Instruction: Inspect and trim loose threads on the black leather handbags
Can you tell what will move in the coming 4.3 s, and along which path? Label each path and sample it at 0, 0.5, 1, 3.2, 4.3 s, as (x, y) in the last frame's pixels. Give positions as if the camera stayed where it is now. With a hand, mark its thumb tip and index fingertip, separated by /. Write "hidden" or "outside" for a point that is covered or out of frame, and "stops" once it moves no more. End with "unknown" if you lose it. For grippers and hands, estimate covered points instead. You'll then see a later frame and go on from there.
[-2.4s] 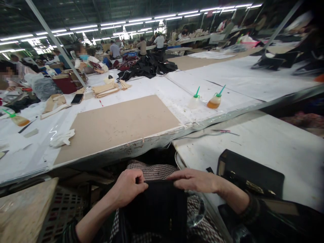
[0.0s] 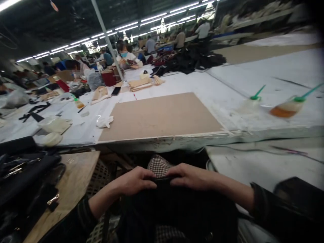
black leather handbag: (170, 209) (173, 207) (174, 208) (158, 206) (180, 209)
left hand: (155, 187)/(158, 188) (161, 183)/(165, 184) (163, 181)/(165, 184) (165, 190)/(168, 184) (151, 199)/(152, 199)

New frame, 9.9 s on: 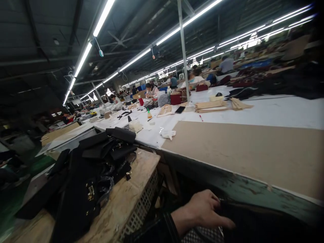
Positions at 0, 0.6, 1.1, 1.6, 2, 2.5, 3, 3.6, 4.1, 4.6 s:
black leather handbag: (256, 226) (232, 215) outside (236, 242) (231, 236) (235, 239) (232, 242) (230, 242) (231, 242) outside
left hand: (240, 232)/(230, 220) (207, 214)/(202, 207) (225, 240)/(221, 237) (207, 224)/(207, 224) (202, 210)/(200, 210) (205, 212)/(200, 214) (203, 210)/(201, 211) (207, 207)/(207, 216) (213, 208)/(211, 214) (217, 210)/(214, 214)

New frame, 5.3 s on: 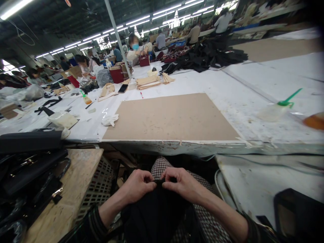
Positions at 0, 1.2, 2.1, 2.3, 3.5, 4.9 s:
black leather handbag: (156, 213) (160, 219) (190, 238) (192, 236) (185, 229) (190, 237)
left hand: (156, 186)/(155, 188) (165, 185)/(159, 186) (167, 210)/(178, 189) (177, 205)/(177, 197) (179, 211)/(177, 208) (181, 213)/(180, 212)
right hand: (165, 185)/(169, 188) (172, 180)/(169, 170) (224, 237)/(215, 227) (224, 237)/(213, 221) (209, 207)/(200, 204) (214, 215)/(199, 207)

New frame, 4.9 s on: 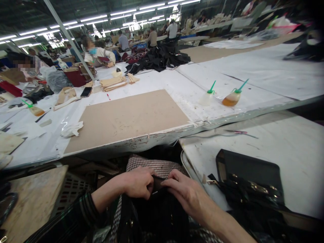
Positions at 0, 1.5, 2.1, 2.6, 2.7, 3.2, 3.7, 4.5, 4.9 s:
black leather handbag: (156, 215) (151, 212) (153, 211) (154, 209) (153, 209) (152, 213) (152, 216) (146, 216) (143, 213)
left hand: (150, 197)/(149, 197) (148, 193)/(151, 184) (150, 183)/(144, 188) (149, 182)/(142, 186) (149, 183)/(142, 186) (147, 184)/(142, 188) (147, 185)/(141, 187) (131, 197)/(135, 190) (132, 190)/(135, 190)
right hand: (172, 187)/(161, 186) (164, 184)/(166, 191) (165, 182)/(162, 184) (164, 182)/(162, 175) (164, 184)/(161, 182) (163, 185)/(161, 188) (163, 189)/(162, 192) (148, 193)/(155, 197) (146, 191)/(145, 194)

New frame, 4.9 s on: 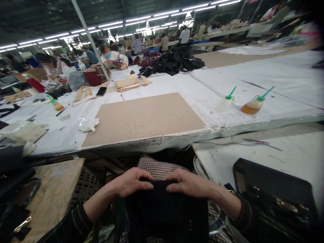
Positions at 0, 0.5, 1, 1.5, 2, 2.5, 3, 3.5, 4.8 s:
black leather handbag: (166, 213) (167, 214) (169, 214) (171, 208) (174, 204) (175, 211) (170, 212) (168, 211) (166, 209)
left hand: (154, 187)/(155, 189) (152, 190)/(151, 186) (157, 185)/(153, 186) (158, 182)/(158, 186) (160, 184)/(161, 183) (158, 191)/(158, 178) (144, 191)/(146, 191) (136, 200)/(139, 186) (149, 188)/(150, 184)
right hand: (168, 191)/(165, 194) (155, 185)/(163, 193) (159, 192)/(163, 195) (177, 194)/(174, 196) (174, 183)/(180, 190) unknown

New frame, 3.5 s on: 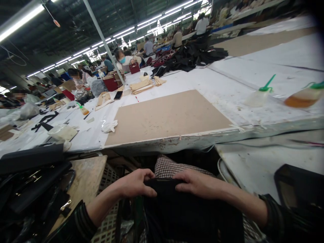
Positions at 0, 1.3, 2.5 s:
left hand: (156, 197)/(157, 184) (168, 187)/(169, 184) (171, 182)/(171, 185)
right hand: (177, 190)/(174, 191) (175, 182)/(174, 183) (179, 189)/(181, 191)

